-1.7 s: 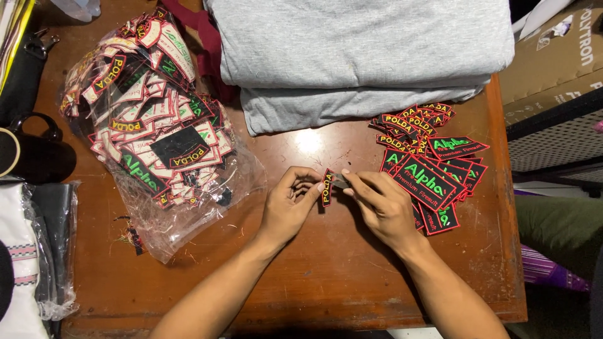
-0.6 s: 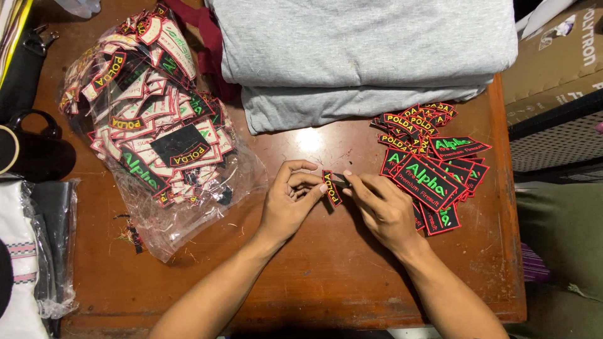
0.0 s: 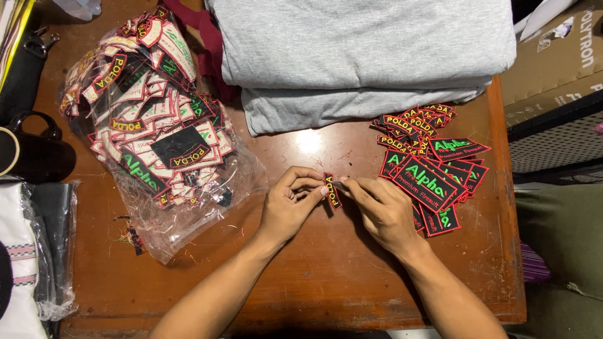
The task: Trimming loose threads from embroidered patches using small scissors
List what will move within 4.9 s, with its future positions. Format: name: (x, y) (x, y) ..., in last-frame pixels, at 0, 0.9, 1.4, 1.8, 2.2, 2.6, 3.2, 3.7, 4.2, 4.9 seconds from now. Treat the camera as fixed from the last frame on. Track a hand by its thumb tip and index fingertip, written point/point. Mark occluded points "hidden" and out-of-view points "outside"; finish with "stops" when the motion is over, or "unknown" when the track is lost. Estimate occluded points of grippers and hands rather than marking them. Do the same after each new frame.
curved black POLDA patch with yellow letters and red border: (332, 190) (332, 191) (332, 191) (332, 191) (328, 189) (328, 190) (331, 192) (324, 185) (322, 178) (315, 177)
right hand: (354, 193)/(344, 185) (350, 192)/(344, 182) (350, 192)/(344, 183) (352, 191)/(344, 184) (354, 189)/(348, 180) (350, 191)/(344, 182) (350, 192)/(344, 184) (352, 190)/(347, 177) (356, 182)/(352, 169) (352, 182)/(350, 173)

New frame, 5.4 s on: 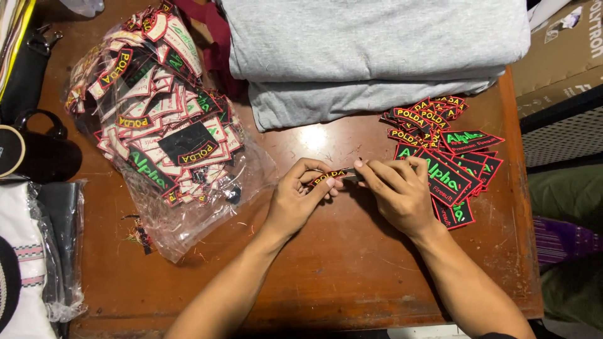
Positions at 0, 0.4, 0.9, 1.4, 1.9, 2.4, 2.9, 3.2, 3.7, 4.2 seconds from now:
curved black POLDA patch with yellow letters and red border: (326, 177) (327, 180) (328, 177) (327, 177) (327, 176) (322, 176) (314, 187) (306, 184) (310, 187) (315, 196)
small thread snips with yellow handle: (357, 175) (356, 178) (357, 178) (360, 179) (360, 176) (354, 181) (344, 176) (328, 174) (332, 182) (330, 186)
left hand: (334, 179)/(332, 170) (336, 186)/(334, 172) (331, 183)/(331, 172) (331, 181)/(329, 171) (329, 181)/(329, 172) (316, 177)/(326, 173) (311, 187)/(315, 181) (305, 184)/(309, 180) (305, 191)/(314, 183) (307, 196)/(317, 192)
right hand: (360, 177)/(357, 166) (361, 177)/(352, 167) (365, 177)/(356, 169) (365, 179)/(360, 171) (370, 176)/(360, 168) (360, 182)/(354, 174) (351, 178)/(343, 167) (329, 183)/(326, 167) (343, 186)/(330, 176) (341, 185)/(324, 180)

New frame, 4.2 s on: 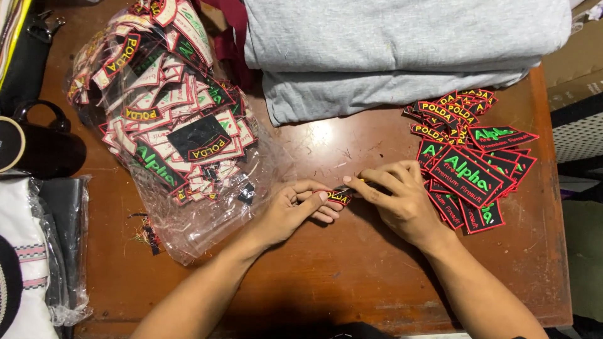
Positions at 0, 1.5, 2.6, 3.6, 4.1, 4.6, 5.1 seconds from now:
curved black POLDA patch with yellow letters and red border: (334, 197) (335, 198) (328, 182) (335, 185) (330, 187) (332, 190) (333, 192)
left hand: (325, 196)/(335, 192) (324, 195)/(337, 195) (319, 189)/(329, 180) (330, 197)/(332, 191) stops
right hand: (365, 186)/(347, 180) (369, 194)/(349, 196) (352, 197)/(346, 181) (347, 199)/(342, 177) (350, 197)/(345, 180) (352, 200)/(346, 184) (352, 202)/(346, 186)

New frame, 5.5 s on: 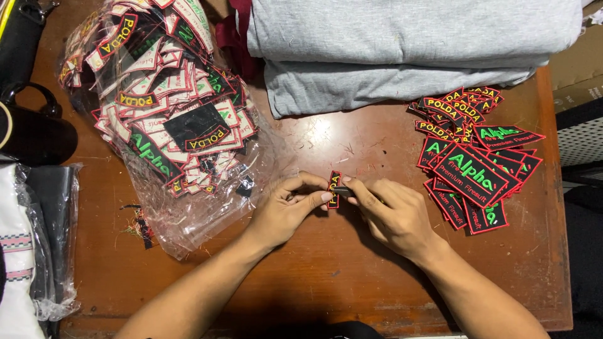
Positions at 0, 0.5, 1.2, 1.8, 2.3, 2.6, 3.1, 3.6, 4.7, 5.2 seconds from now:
small thread snips with yellow handle: (349, 192) (348, 193) (350, 191) (354, 182) (351, 185) (363, 175) (365, 177) (363, 174) (352, 187) (350, 193)
left hand: (330, 196)/(333, 187) (328, 196)/(333, 187) (329, 197)/(332, 185) (329, 191)/(333, 179) (329, 196)/(336, 181) (326, 196)/(334, 181) (323, 193)/(331, 179) (321, 192)/(330, 181) (323, 185)/(333, 178) (320, 183)/(330, 178)
right hand: (354, 200)/(347, 183) (354, 198)/(348, 186) (358, 198)/(350, 186) (356, 191)/(353, 173) (350, 190)/(347, 177) (361, 182)/(359, 164) (366, 185)/(364, 160) (362, 182)/(362, 163) (353, 198)/(350, 177) (350, 203)/(346, 183)

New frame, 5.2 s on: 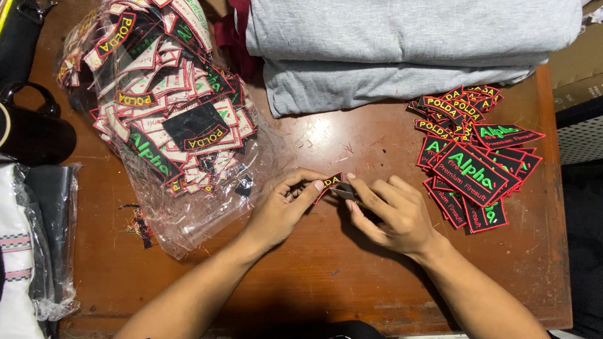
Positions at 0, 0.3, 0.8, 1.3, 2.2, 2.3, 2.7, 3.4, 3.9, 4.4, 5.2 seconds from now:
left hand: (320, 183)/(329, 177) (320, 183)/(328, 177) (325, 189)/(327, 176) (329, 193)/(335, 177) (325, 189)/(328, 198) (324, 190)/(328, 199) (324, 190)/(330, 201) (327, 187)/(334, 195) (326, 186)/(336, 190) stops

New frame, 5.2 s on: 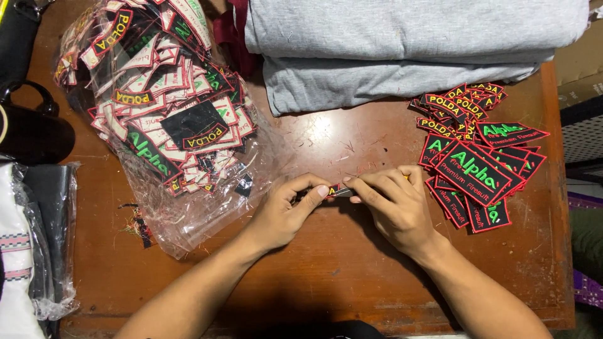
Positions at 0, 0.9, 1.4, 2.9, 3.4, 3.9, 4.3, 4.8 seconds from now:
curved black POLDA patch with yellow letters and red border: (330, 191) (330, 192) (330, 191) (341, 200) (330, 207) (335, 196) (332, 197) (343, 187)
small thread snips with yellow handle: (351, 191) (351, 192) (356, 188) (370, 196) (368, 202) (373, 195) (374, 198) (383, 189)
left hand: (327, 186)/(339, 191) (328, 187)/(339, 190) (327, 186)/(336, 190) (335, 201)/(342, 195) (330, 195)/(337, 200) (326, 188)/(336, 189) (339, 210)/(336, 191) (324, 196)/(335, 189)
right hand: (351, 195)/(347, 182) (350, 195)/(348, 183) (359, 191)/(354, 180) (349, 204)/(348, 182) (349, 205)/(347, 208) (357, 194)/(354, 198) (355, 192)/(353, 196) (366, 186)/(362, 190)

